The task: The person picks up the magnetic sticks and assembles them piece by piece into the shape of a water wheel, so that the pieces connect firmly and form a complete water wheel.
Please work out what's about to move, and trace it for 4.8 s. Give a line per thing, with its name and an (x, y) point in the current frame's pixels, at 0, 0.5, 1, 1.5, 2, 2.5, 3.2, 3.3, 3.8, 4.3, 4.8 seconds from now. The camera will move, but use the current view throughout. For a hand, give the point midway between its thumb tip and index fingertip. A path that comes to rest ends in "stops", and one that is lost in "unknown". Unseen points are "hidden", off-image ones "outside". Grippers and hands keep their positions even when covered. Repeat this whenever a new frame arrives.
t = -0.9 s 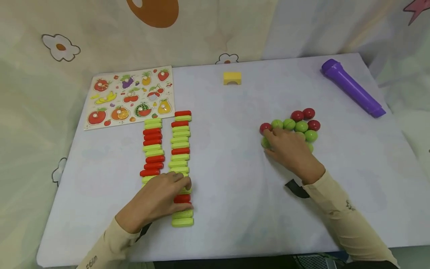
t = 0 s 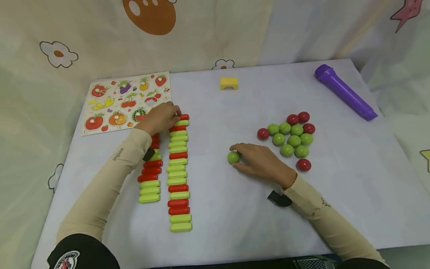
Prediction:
green magnetic ball: (233, 157) (228, 142) (226, 141) (230, 143) (229, 142) stops
red magnetic stick: (183, 117) (209, 137) (214, 140) (216, 146) (218, 151) (221, 154) (230, 158) (230, 158) (234, 156) (235, 156) (235, 150)
lime green magnetic stick: (181, 123) (181, 123) (181, 123) (183, 122) (188, 120) (216, 141) (215, 150) (216, 151) (218, 152) (220, 156) (222, 157)
red magnetic stick: (178, 129) (178, 129) (178, 129) (178, 129) (178, 129) (178, 129) (178, 129) (179, 128) (181, 127) (211, 143) (212, 147)
left hand: (181, 117) (208, 138) (212, 141) (181, 121) (185, 123) (211, 141) (210, 140) (198, 131) (180, 128) (209, 145) (197, 134)
right hand: (235, 158) (228, 143) stops

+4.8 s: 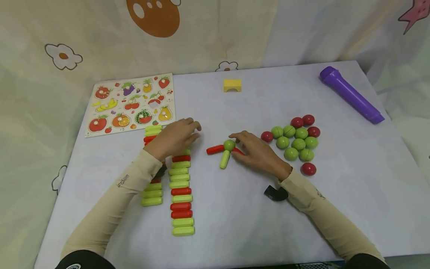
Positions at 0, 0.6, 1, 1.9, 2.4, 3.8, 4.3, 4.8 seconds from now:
red magnetic stick: (239, 152) (239, 152) (242, 149) (240, 143) (237, 143) (231, 131) (219, 132) (218, 135)
lime green magnetic stick: (224, 159) (224, 159) (230, 159) (233, 157) (233, 155) hidden (234, 136) (233, 136)
red magnetic stick: (215, 149) (215, 149) (217, 153) (219, 155) (219, 155) (233, 156) (238, 149) (237, 148)
lime green magnetic stick: (181, 135) (183, 134) (201, 133) (213, 145) (213, 145) (222, 159) (232, 158) (235, 160)
lime green magnetic stick: (182, 141) (182, 141) (182, 141) (182, 141) (184, 140) (212, 148) (218, 157) (220, 163)
lime green magnetic stick: (182, 146) (182, 146) (182, 146) (182, 146) (182, 146) (184, 144) (190, 137) (213, 146)
left hand: (200, 136) (180, 134) (196, 136) (191, 133) (181, 141) (187, 143) (189, 143) (211, 149)
right hand: (232, 146) (235, 149) (235, 146) (235, 142) (236, 157) (236, 158) (238, 150) (237, 150)

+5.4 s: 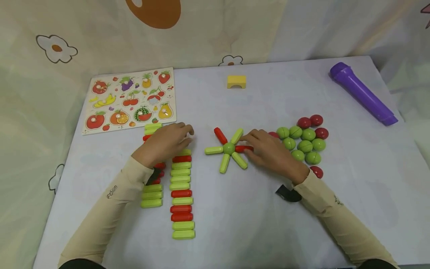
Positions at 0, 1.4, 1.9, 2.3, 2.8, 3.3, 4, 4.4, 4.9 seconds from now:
dark red magnetic ball: (273, 135) (269, 138) (255, 137) (248, 132) (244, 131) (243, 132) (240, 129) stops
green magnetic ball: (283, 132) (283, 132) (283, 132) (283, 132) (283, 132) (275, 134) (264, 137) (257, 148) (254, 150)
left hand: (194, 140) (229, 145) (237, 149) (238, 151) (237, 154) (237, 155) (240, 155) (236, 151) (237, 149)
right hand: (245, 147) (267, 135) (257, 139) (250, 133) (246, 131) (249, 128) (264, 140) (258, 150) (264, 142)

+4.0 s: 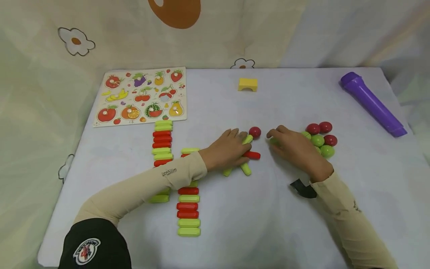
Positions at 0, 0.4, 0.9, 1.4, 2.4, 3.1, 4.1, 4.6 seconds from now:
red magnetic stick: (231, 134) (231, 134) (231, 134) (231, 134) (220, 130) (219, 130) (223, 145) (225, 152)
lime green magnetic stick: (248, 139) (243, 136) (246, 134) (246, 134) (244, 127) (242, 127) (226, 128) (227, 130)
red magnetic stick: (252, 155) (248, 151) (249, 150) (249, 150) (252, 140) (248, 139) (242, 127) (241, 130)
lime green magnetic stick: (246, 169) (246, 169) (246, 169) (246, 169) (250, 154) (246, 150) (251, 136) (250, 136)
lime green magnetic stick: (227, 172) (227, 172) (227, 172) (227, 172) (232, 163) (232, 160) (251, 152) (253, 149)
dark red magnetic ball: (255, 132) (255, 132) (255, 132) (255, 132) (249, 120) (246, 118) (221, 121) (220, 119)
green magnetic ball: (274, 140) (267, 150) (263, 152) (263, 152) (263, 139) (262, 136) (243, 119) (243, 118)
green magnetic ball: hidden hidden hidden (291, 151) (259, 160) (260, 157) (261, 131) (262, 129)
green magnetic ball: hidden hidden hidden hidden hidden (309, 201) (263, 158) (268, 153)
left hand: (249, 156) (244, 152) (246, 150) (243, 160) (250, 149) (235, 155) (245, 148) (241, 140)
right hand: (273, 143) (267, 153) (274, 145) (292, 152) (259, 162) (305, 191) (262, 160) (273, 154)

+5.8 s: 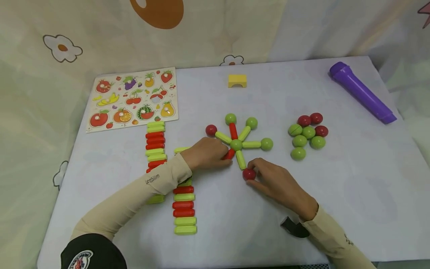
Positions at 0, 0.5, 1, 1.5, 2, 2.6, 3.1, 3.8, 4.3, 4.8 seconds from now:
lime green magnetic stick: (241, 160) (239, 155) (239, 155) (239, 155) (241, 162) (249, 158) (246, 155) (249, 154) stops
dark red magnetic ball: (211, 130) (212, 128) (212, 128) (212, 128) (212, 128) (212, 128) (212, 128) (212, 133) (211, 137) (210, 141)
dark red magnetic ball: (249, 174) (240, 177) (221, 169) stops
green magnetic ball: (298, 153) (298, 153) (298, 153) (292, 153) (287, 154) (257, 168) (255, 170) (260, 168) (264, 166) (264, 166)
left hand: (226, 162) (226, 160) (225, 160) (227, 158) (240, 158) (248, 158) (229, 163) (228, 158) (225, 141) (218, 136)
right hand: (250, 179) (241, 182) (223, 173) (255, 163) (291, 159) (258, 174) (253, 159) (250, 153) (260, 145) (260, 143)

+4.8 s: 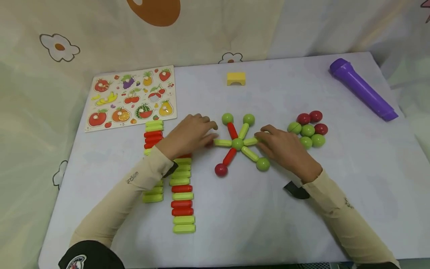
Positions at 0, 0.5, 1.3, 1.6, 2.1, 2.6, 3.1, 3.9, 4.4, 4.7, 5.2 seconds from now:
green magnetic ball: (237, 144) (237, 144) (237, 144) (237, 144) (237, 144) (235, 144) (233, 159) stops
red magnetic stick: (229, 157) (229, 157) (229, 157) (229, 157) (229, 157) (229, 157) (227, 175) stops
lime green magnetic stick: (223, 143) (223, 143) (223, 143) (223, 143) (223, 143) (223, 143) (218, 158) stops
red magnetic stick: (232, 131) (232, 131) (232, 131) (232, 131) (232, 131) (232, 131) (226, 145) stops
lime green magnetic stick: (244, 132) (244, 132) (244, 132) (244, 132) (244, 132) (244, 132) (239, 143) (241, 146) stops
lime green magnetic stick: (183, 148) (184, 148) (213, 125) (220, 127) (217, 129) (217, 129) (212, 145) stops
red magnetic stick: (186, 155) (186, 155) (186, 155) (186, 155) (186, 155) (187, 154) (204, 130) (233, 128) (237, 132) (237, 134) (233, 135)
dark red magnetic ball: (210, 143) (210, 143) (210, 143) (210, 143) (210, 143) (210, 143) (203, 158) stops
green magnetic ball: (227, 119) (227, 119) (227, 119) (227, 119) (227, 119) (227, 119) (220, 133) hidden hidden hidden (218, 134)
green magnetic ball: (249, 120) (249, 120) (249, 120) (249, 120) (249, 120) (249, 120) (242, 132) (245, 133) stops
dark red magnetic ball: (221, 170) (221, 170) (221, 170) (221, 170) (221, 170) (221, 170) (219, 189) (224, 190) stops
left hand: (217, 135) (185, 149) (211, 129) (220, 129) (211, 126) (185, 155) (203, 135) (234, 131) (237, 135) (236, 136) (198, 139)
right hand: (259, 142) (260, 143) (247, 140) (246, 141) (245, 145) (238, 152) (236, 161) (244, 134) (248, 134) (247, 133) (252, 130)

